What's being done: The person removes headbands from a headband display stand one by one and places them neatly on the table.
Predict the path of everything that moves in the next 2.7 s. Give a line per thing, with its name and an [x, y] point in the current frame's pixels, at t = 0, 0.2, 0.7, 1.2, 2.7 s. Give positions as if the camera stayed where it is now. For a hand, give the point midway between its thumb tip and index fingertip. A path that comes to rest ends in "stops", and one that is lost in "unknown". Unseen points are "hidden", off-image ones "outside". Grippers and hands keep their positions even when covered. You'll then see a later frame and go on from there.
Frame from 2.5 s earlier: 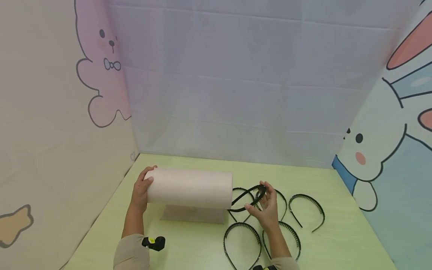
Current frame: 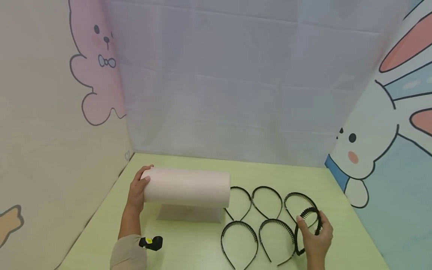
black toothed headband: [308, 229] [312, 233] [317, 242] [315, 244] [311, 243]
right hand: [310, 214] [314, 216] [319, 225] [314, 227] [307, 226]

